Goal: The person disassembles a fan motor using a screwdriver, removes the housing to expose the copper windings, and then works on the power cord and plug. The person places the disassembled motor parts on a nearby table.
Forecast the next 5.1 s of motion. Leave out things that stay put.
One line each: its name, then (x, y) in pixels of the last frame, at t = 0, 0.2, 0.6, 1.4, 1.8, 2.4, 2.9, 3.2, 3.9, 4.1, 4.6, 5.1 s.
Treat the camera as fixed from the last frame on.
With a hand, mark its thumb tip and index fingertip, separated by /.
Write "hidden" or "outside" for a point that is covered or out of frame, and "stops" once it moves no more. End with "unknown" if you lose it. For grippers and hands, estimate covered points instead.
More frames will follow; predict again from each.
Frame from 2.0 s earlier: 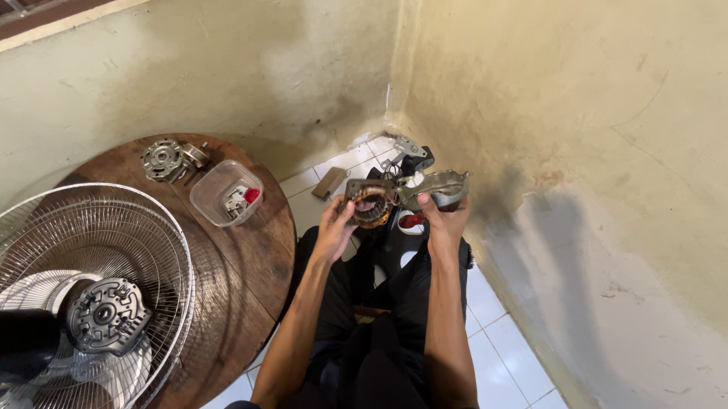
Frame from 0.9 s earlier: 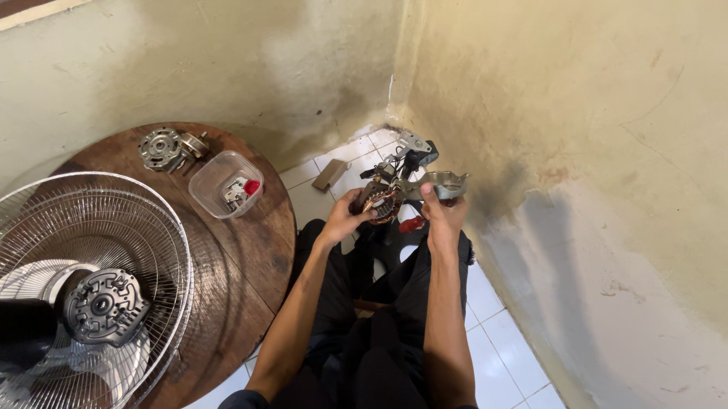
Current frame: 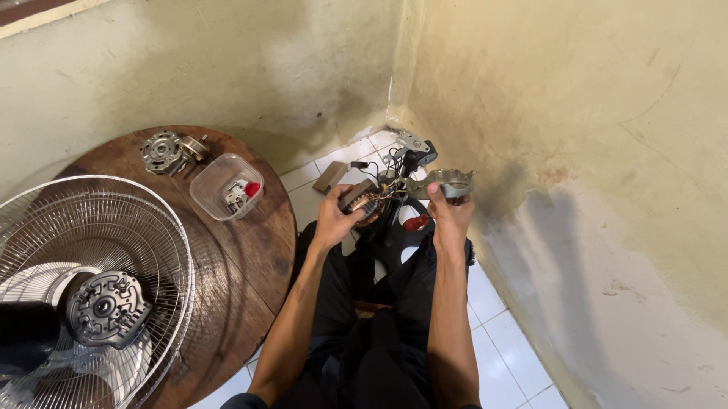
motor stator with copper windings: (361, 201) (353, 196) (340, 188) (348, 195) (350, 174) (356, 145) (316, 148) (316, 150) (331, 106) (319, 114) (260, 141) (198, 219)
silver motor housing cover: (447, 184) (446, 183) (442, 181) (442, 184) (457, 162) (471, 127) (413, 114) (407, 122) (431, 84) (415, 91) (350, 95) (227, 167)
red-handled screwdriver: (417, 223) (416, 222) (409, 217) (408, 218) (414, 196) (425, 175) (389, 174) (383, 178) (399, 155) (390, 162) (339, 153) (250, 218)
left hand: (362, 210)/(355, 188) (358, 208)/(347, 183) (348, 205)/(335, 175) (354, 210)/(343, 181) (360, 192)/(344, 161) (360, 153)/(353, 122) (323, 156)/(311, 129) (323, 162)/(310, 131) (339, 120)/(329, 84) (326, 127)/(317, 94) (269, 158)/(253, 122) (208, 238)/(181, 203)
right hand: (432, 183)/(439, 183) (432, 184)/(437, 183) (441, 185)/(442, 181) (441, 191)/(444, 178) (459, 179)/(465, 151) (458, 136)/(472, 121) (381, 129)/(403, 110) (379, 134)/(400, 114) (406, 83)/(417, 85) (387, 93)/(398, 98) (330, 118)/(346, 89) (213, 208)/(223, 160)

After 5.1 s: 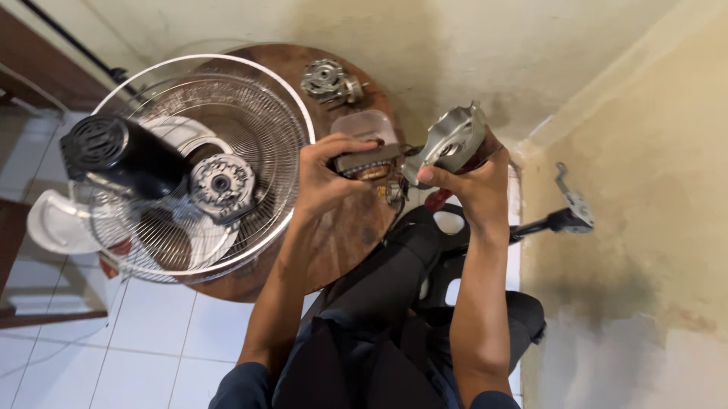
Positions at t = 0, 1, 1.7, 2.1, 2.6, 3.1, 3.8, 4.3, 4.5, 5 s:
motor stator with copper windings: (370, 162) (351, 201) (352, 206) (350, 214) (353, 211) (349, 214) (349, 214) (349, 214) (358, 214) (355, 211)
silver motor housing cover: (450, 142) (408, 175) (400, 170) (403, 181) (406, 182) (400, 181) (369, 183) (370, 178) (373, 178) (389, 182)
red-handled screwdriver: (438, 199) (407, 237) (400, 231) (419, 235) (428, 234) (422, 230) (404, 219) (402, 221) (407, 223) (431, 232)
clear plastic container of small parts: (364, 128) (364, 128) (364, 128) (364, 128) (364, 128) (368, 144) (262, 153) (250, 164) stops
left hand: (370, 185)/(372, 143) (353, 218)/(354, 200) (353, 233)/(348, 209) (348, 248)/(346, 231) (356, 226)/(348, 207) (356, 174)/(361, 171) (261, 194)/(270, 181) (298, 202)/(296, 187) (364, 242)/(348, 184) (364, 241)/(359, 187)
right hand: (419, 172)/(443, 130) (421, 161)/(429, 181) (428, 151)/(417, 174) (410, 164)/(417, 183) (402, 172)/(412, 187) (401, 171)/(411, 184) (372, 183)/(376, 182) (380, 168)/(403, 174) (389, 165)/(398, 179) (400, 177)/(408, 184)

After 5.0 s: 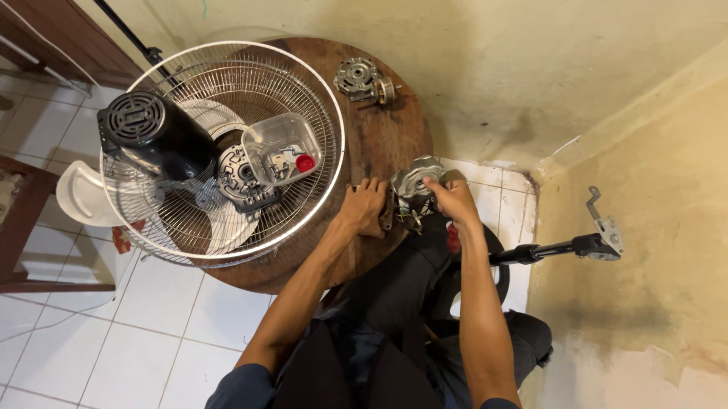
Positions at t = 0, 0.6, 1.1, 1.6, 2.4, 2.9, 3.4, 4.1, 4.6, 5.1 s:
motor stator with copper windings: (373, 207) (395, 166) (377, 135) (367, 139) (375, 138) stops
silver motor housing cover: (417, 182) (475, 136) (439, 92) (406, 110) (413, 114) stops
red-handled screwdriver: (453, 236) (493, 207) (470, 153) (449, 157) hidden hidden hidden hidden (484, 218) hidden
small round metal oscillation motor: hidden (410, 194) (410, 194) (410, 194) (410, 194) (420, 190) (435, 171) (427, 148) (436, 146) (436, 146)
black power cord: hidden hidden hidden (432, 166) (432, 166) (432, 166) hidden hidden (443, 178) (429, 177)
left hand: (382, 238)/(382, 184) (402, 199)/(411, 136) (391, 163)/(386, 104) (380, 165)/(372, 111) (398, 161)/(405, 128) (415, 207)/(421, 172) (416, 197)/(411, 152) (406, 171)/(408, 152) (434, 186)/(441, 174) (451, 197)/(452, 193)
right hand: (427, 178)/(434, 186) (494, 136)/(497, 164) (456, 88)/(464, 116) (421, 103)/(431, 122) (430, 105)/(440, 114) (421, 208)/(437, 182) (428, 185)/(436, 171) (416, 158)/(431, 148) (467, 168)/(468, 165) (473, 190)/(474, 184)

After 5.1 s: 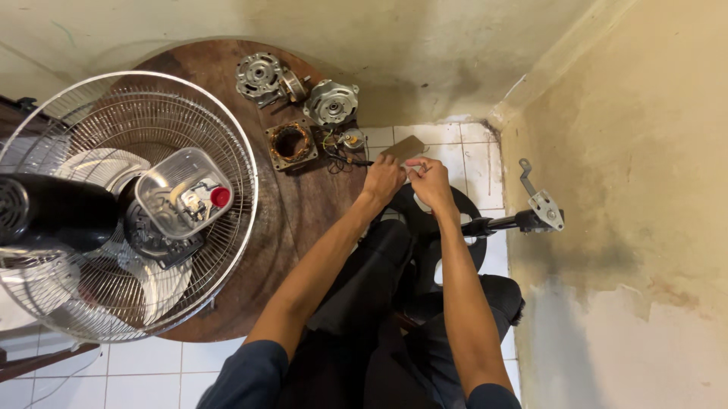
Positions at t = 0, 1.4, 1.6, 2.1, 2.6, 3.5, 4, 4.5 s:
red-handled screwdriver: hidden hidden hidden hidden (443, 237) hidden hidden (365, 236)
black switch box: hidden (428, 223) (419, 227) (439, 225) (406, 243) (333, 189) (291, 189) (306, 205)
black power cord: (366, 164) (390, 145) (391, 144) (404, 116) (438, 130) (336, 174) (368, 185) (368, 185)
left hand: (394, 178)/(395, 174) (423, 195)/(424, 180) (424, 192)/(427, 190) (433, 157)/(437, 160) (407, 272)/(426, 237) (325, 229)/(327, 200) (310, 219)/(324, 212) (330, 237)/(333, 220)
right hand: (408, 170)/(408, 164) (402, 164)/(410, 172) (405, 165)/(410, 158) (432, 206)/(436, 205) (422, 188)/(420, 206) (334, 197)/(351, 197) (323, 202)/(329, 196) (323, 192)/(322, 192)

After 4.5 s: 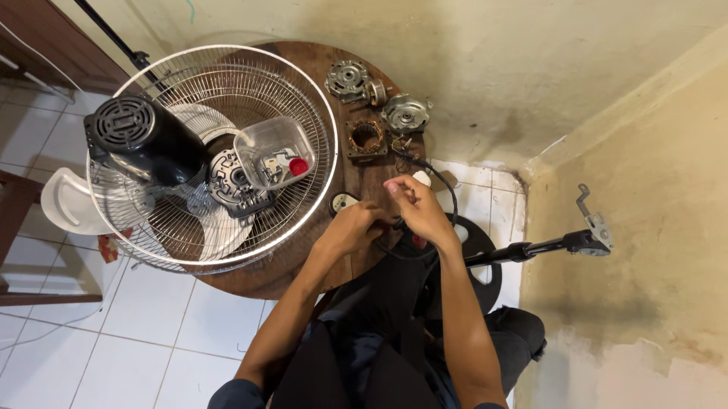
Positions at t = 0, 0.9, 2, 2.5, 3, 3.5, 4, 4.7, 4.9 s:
red-handled screwdriver: (419, 236) hidden hidden hidden hidden (375, 188) (397, 179) (412, 217) (417, 216)
black switch box: (348, 206) (380, 225) (361, 222) (361, 222) (361, 222) (361, 222) (355, 222) (381, 214) (379, 207)
left hand: (380, 233)/(386, 218) (378, 193)/(378, 178) (279, 166)/(276, 147) (340, 177)/(337, 165) (364, 176)/(367, 165) (355, 212)/(361, 189) (359, 246)/(342, 193) (392, 218)/(366, 191) (383, 218)/(367, 180)
right hand: (391, 187)/(386, 188) (381, 158)/(382, 152) (307, 167)/(309, 164) (344, 179)/(334, 161) (364, 197)/(366, 187) (372, 186)/(370, 182) (393, 181)/(390, 170) (398, 232)/(409, 208) (393, 231)/(409, 208)

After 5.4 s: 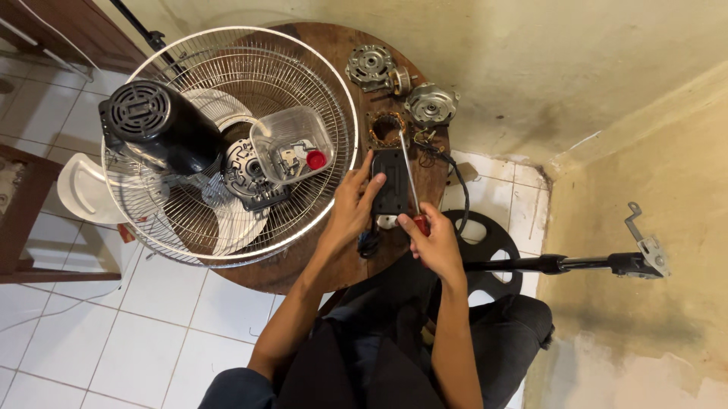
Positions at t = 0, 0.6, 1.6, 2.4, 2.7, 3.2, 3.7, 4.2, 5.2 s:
red-handled screwdriver: (417, 209) (419, 209) (419, 215) (447, 222) (455, 196) (435, 187) (419, 167) (417, 164) (408, 173)
black switch box: (391, 184) (393, 186) (409, 189) (404, 189) (404, 189) (402, 186) (395, 195) (401, 193) (407, 192)
left hand: (382, 177)/(368, 148) (386, 213)/(381, 206) (389, 199)/(382, 176) (401, 218)/(383, 184) (401, 218)/(383, 183) (402, 219)/(383, 183) (401, 217)/(382, 182) (402, 205)/(403, 195) (391, 207)/(398, 194)
right hand: (399, 218)/(405, 219) (402, 214)/(408, 208) (412, 224)/(420, 206) (431, 221)/(429, 209) (428, 194)/(431, 197) (408, 188)/(413, 190) (397, 172)/(417, 156) (396, 171)/(413, 150) (392, 173)/(412, 158)

